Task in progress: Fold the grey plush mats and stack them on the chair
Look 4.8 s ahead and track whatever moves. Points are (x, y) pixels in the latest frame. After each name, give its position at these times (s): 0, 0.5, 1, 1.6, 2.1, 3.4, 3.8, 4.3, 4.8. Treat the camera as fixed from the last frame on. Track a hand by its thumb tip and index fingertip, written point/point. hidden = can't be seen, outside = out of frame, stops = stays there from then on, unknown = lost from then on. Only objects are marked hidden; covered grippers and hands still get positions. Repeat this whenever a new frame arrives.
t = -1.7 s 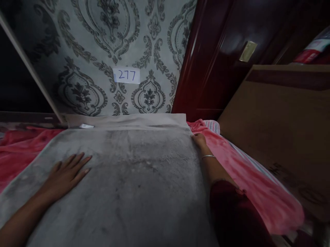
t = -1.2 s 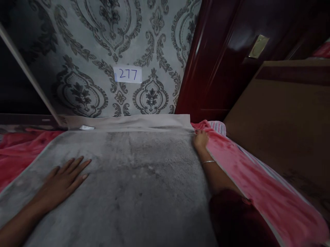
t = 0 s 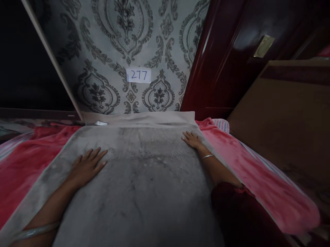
grey plush mat: (137, 172) (137, 183) (145, 181) stops
left hand: (103, 162)/(105, 152) (108, 162)/(108, 150) (110, 171)/(112, 159) (90, 209)/(90, 187) outside/(61, 223) unknown
right hand: (183, 138)/(184, 133) (187, 156)/(186, 148) (187, 169)/(186, 158) (193, 195)/(191, 179) (222, 214)/(220, 194) (174, 200)/(172, 179) (180, 185)/(180, 170) (180, 187)/(180, 172) (170, 159)/(170, 150)

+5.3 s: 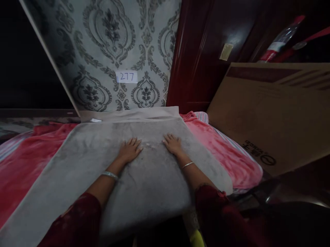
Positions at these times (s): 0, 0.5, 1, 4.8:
grey plush mat: (137, 159) (137, 159) (137, 159) (146, 158)
left hand: (140, 147)/(139, 140) (80, 154)/(75, 149) unknown
right hand: (164, 141)/(164, 136) (194, 143)/(196, 138) (200, 152)/(201, 147) unknown

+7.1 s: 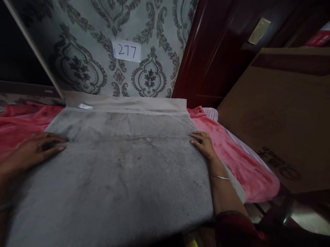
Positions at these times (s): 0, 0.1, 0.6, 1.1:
grey plush mat: (126, 158) (126, 158) (131, 164) (133, 164)
left hand: (65, 147)/(66, 144) (66, 145)/(64, 145) (59, 148)/(57, 146) (50, 148)/(53, 150)

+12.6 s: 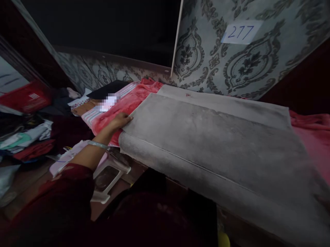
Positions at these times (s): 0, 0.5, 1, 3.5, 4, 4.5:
grey plush mat: (206, 137) (202, 140) (201, 140) (203, 140) (198, 135) (194, 136)
left hand: (133, 119)/(130, 122) (134, 116)/(128, 121) (128, 115)/(124, 114) (165, 100)/(163, 96) (166, 111)/(164, 105) (156, 110)/(153, 103)

